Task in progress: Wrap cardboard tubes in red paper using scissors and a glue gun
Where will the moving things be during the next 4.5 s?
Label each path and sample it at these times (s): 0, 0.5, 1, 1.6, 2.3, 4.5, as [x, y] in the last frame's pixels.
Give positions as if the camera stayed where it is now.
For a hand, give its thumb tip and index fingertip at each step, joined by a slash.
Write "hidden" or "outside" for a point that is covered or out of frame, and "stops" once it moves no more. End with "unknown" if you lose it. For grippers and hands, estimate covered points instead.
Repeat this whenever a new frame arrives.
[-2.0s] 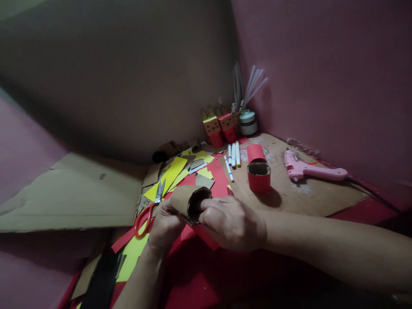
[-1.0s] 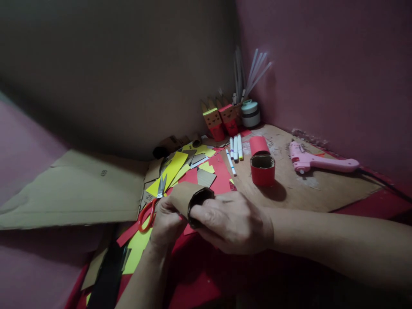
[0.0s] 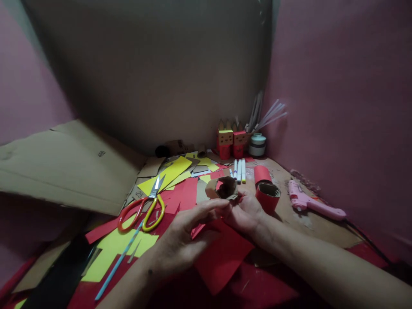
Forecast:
brown cardboard tube: [222, 189] [222, 192] [218, 179] [216, 176] [212, 183] [209, 188]
wide red paper strip: [220, 251] [221, 255] [216, 243] [205, 224] [203, 228] [207, 233]
left hand: [215, 231]/[227, 204] [220, 237]/[235, 210] [215, 223]/[221, 194] [203, 197]/[199, 181] [204, 199]/[208, 186] [209, 199]/[210, 191]
right hand: [226, 187]/[224, 186] [224, 186]/[219, 185] [228, 177]/[227, 176] [223, 180]/[218, 176] [216, 196]/[213, 199] unknown

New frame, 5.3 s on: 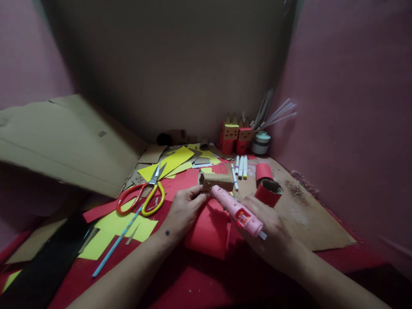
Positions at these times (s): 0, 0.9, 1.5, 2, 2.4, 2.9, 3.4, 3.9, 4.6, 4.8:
wide red paper strip: [209, 228] [208, 226] [208, 223] [208, 221] [209, 221] [206, 219] [206, 219] [214, 220] [215, 210] [215, 208]
pink glue gun: [238, 213] [245, 214] [255, 212] [261, 212] [262, 213] [313, 203] [310, 204] [320, 209] stops
left hand: [216, 194]/[218, 186] [214, 192]/[216, 185] [214, 190]/[214, 182] [213, 190]/[214, 185] [213, 189]/[212, 183] [210, 188]/[211, 181] [211, 187]/[211, 180] [213, 188]/[215, 180] [215, 191]/[221, 185] [215, 194]/[219, 186]
right hand: [242, 218]/[237, 220] [247, 218]/[244, 222] [257, 218]/[258, 226] [261, 218]/[261, 224] [263, 219]/[260, 223] [301, 209]/[296, 200] [313, 211]/[307, 202] [224, 201]/[225, 211] [231, 197]/[228, 202] [229, 195]/[226, 198]

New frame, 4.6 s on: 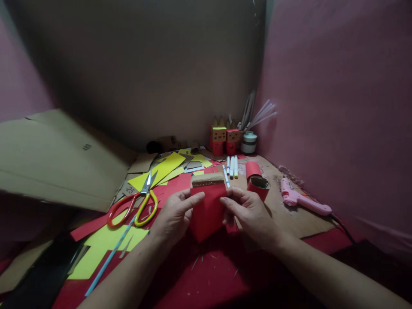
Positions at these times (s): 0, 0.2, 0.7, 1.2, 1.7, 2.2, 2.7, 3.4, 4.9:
brown cardboard tube: [207, 180] [207, 180] [207, 180] [208, 180] [208, 181] [207, 179] [206, 183] [207, 183] [192, 175]
wide red paper strip: [207, 211] [207, 210] [206, 207] [206, 207] [206, 207] [207, 205] [209, 208] [211, 206] [199, 197]
left hand: [205, 193]/[211, 186] [206, 196]/[210, 188] [206, 194]/[209, 186] [206, 192]/[207, 184] [206, 192]/[207, 183] [203, 190]/[203, 186] [204, 190]/[204, 185] [205, 192]/[205, 188] [190, 190]/[190, 185]
right hand: [220, 197]/[219, 202] [219, 195]/[217, 199] [217, 195]/[215, 198] [217, 196]/[218, 200] [217, 196]/[224, 199] [213, 187]/[210, 186] [213, 190]/[208, 186] [215, 186]/[211, 188] [204, 200]/[199, 172]

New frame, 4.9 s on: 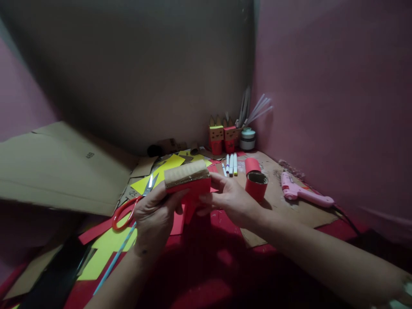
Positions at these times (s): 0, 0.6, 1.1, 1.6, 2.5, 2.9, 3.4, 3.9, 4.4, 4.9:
brown cardboard tube: [187, 175] [192, 177] [196, 181] [200, 182] [202, 193] [203, 193] [205, 191] [204, 192] [204, 192] [208, 192]
wide red paper strip: [195, 196] [194, 176] [199, 175] [200, 166] [202, 180] [204, 180] [205, 188] [204, 188] [204, 187] [204, 181]
left hand: [187, 189]/[186, 185] [196, 188]/[195, 179] [197, 190]/[198, 183] [203, 194]/[202, 187] [203, 198]/[203, 192] [203, 196]/[203, 192] [205, 204]/[200, 181] [206, 203]/[200, 186] [204, 203]/[197, 182] [192, 188]/[202, 186]
right hand: [199, 199]/[194, 172] [205, 195]/[207, 160] [204, 199]/[205, 164] [206, 197]/[207, 170] [203, 208]/[202, 184] [204, 206]/[202, 186] [207, 195]/[208, 178] [207, 198]/[208, 182] [206, 204]/[207, 182] [210, 207]/[211, 182]

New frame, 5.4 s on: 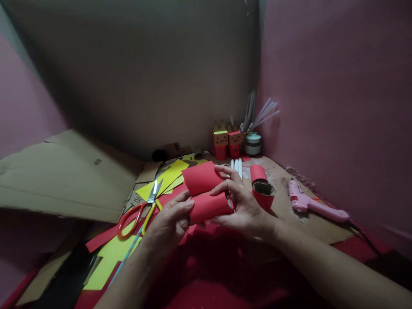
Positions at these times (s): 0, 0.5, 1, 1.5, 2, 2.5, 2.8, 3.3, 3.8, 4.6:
wide red paper strip: [206, 194] [208, 198] [209, 198] [209, 201] [207, 205] [202, 201] [201, 201] [206, 205] [205, 204] [201, 206]
left hand: [197, 202]/[200, 189] [196, 199]/[197, 190] [202, 200]/[199, 191] [198, 199]/[199, 187] [207, 207]/[206, 197] [201, 201]/[201, 191] [203, 203]/[200, 191] [207, 211]/[208, 196] [202, 200]/[209, 199] [190, 191]/[201, 190]
right hand: [211, 224]/[212, 197] [212, 217]/[211, 192] [211, 219]/[212, 196] [211, 220]/[213, 198] [208, 224]/[214, 172] [210, 212]/[218, 172] [217, 203]/[217, 183] [213, 208]/[206, 188] [211, 211]/[204, 196] [208, 216]/[203, 196]

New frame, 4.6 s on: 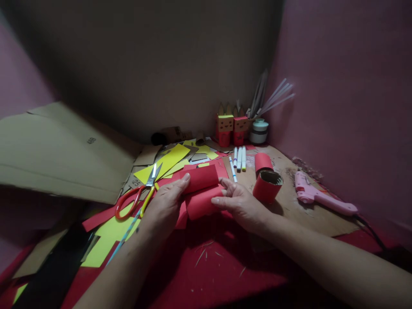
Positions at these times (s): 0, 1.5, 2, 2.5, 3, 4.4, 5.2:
wide red paper strip: [203, 191] [206, 189] [204, 188] [209, 188] [211, 188] [207, 189] [210, 184]
left hand: [192, 175]/[202, 175] [203, 184]/[204, 181] [203, 184]/[205, 181] [207, 186]/[202, 194] [205, 186]/[196, 175] [207, 189]/[189, 168] [202, 188]/[191, 167]
right hand: [210, 202]/[205, 181] [214, 195]/[216, 181] [213, 198]/[210, 185] [217, 185]/[213, 186] [218, 185]/[216, 175] [217, 189]/[213, 165] [221, 183]/[217, 159]

